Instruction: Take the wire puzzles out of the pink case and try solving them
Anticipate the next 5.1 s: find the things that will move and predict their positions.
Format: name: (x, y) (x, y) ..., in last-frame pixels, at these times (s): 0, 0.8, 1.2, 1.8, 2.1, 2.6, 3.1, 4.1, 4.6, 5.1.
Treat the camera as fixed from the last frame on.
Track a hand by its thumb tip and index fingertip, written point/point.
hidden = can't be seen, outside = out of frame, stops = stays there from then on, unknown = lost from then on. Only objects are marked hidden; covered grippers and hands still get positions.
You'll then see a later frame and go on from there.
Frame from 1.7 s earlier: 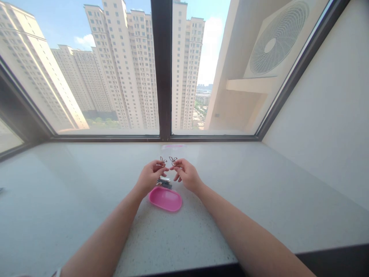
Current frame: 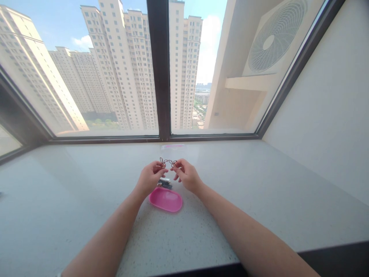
looped wire puzzle piece: (163, 162) (168, 165) (170, 166) (169, 168) (170, 166) (169, 165) (170, 168) (167, 171) (175, 155) (176, 157)
looped wire puzzle piece: (172, 164) (171, 167) (173, 167) (174, 169) (176, 165) (173, 167) (175, 167) (173, 169) (180, 156) (181, 158)
left hand: (168, 169)/(165, 168) (171, 172)/(170, 170) (170, 171)/(170, 170) (172, 174)/(169, 168) (172, 173)/(171, 170) (169, 171)/(171, 170) (166, 169)/(169, 172) (168, 167)/(170, 170) (160, 160)/(163, 160) (160, 160)/(163, 165)
right hand: (174, 169)/(174, 168) (172, 172)/(172, 171) (172, 170)/(174, 169) (172, 171)/(174, 172) (173, 169)/(176, 164) (176, 165)/(177, 163) (176, 165)/(177, 161) (173, 168)/(174, 168) (185, 157)/(184, 158) (185, 158)/(182, 158)

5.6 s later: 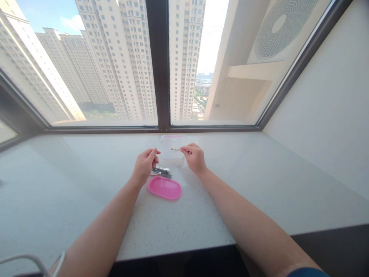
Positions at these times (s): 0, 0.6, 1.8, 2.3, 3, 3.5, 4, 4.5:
slim gold puzzle piece: hidden hidden (156, 175) (159, 165) (162, 164) stops
left hand: (157, 149)/(160, 155) (163, 155)/(164, 160) (151, 176)/(150, 177) (156, 164)/(156, 166) (163, 159)/(161, 159) (164, 158)/(163, 157) (165, 159)/(164, 159) (165, 158)/(163, 156)
right hand: (183, 150)/(179, 149) (184, 150)/(180, 149) (174, 166)/(171, 165) (176, 157)/(173, 158) (168, 168)/(165, 168) (166, 172)/(164, 170) (167, 175)/(164, 173) (164, 173)/(164, 173)

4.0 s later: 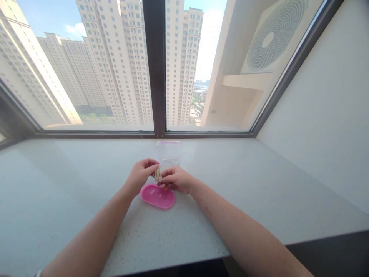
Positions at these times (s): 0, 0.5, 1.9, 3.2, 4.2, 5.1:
slim gold puzzle piece: (157, 173) (156, 172) (165, 163) (156, 158) (156, 160) (155, 161)
slim gold puzzle piece: (160, 175) (159, 173) (168, 163) stops
left hand: (160, 166)/(159, 165) (160, 165)/(158, 162) (168, 174)/(167, 170) (160, 164)/(160, 164) stops
right hand: (161, 182)/(158, 180) (158, 180)/(158, 180) (165, 173)/(164, 173) (164, 175)/(164, 174) (164, 177)/(164, 174) (166, 173)/(166, 171)

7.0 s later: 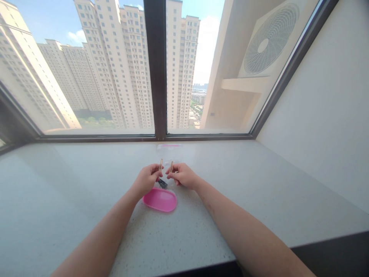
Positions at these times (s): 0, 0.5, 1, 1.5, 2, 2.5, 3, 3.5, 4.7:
right hand: (168, 176)/(166, 175) (168, 177)/(166, 176) (166, 177)/(162, 174) (166, 177)/(162, 175) (165, 176)/(165, 182) (162, 178)/(164, 186) (161, 177)/(165, 184) (163, 174)/(166, 181) (164, 175)/(166, 180)

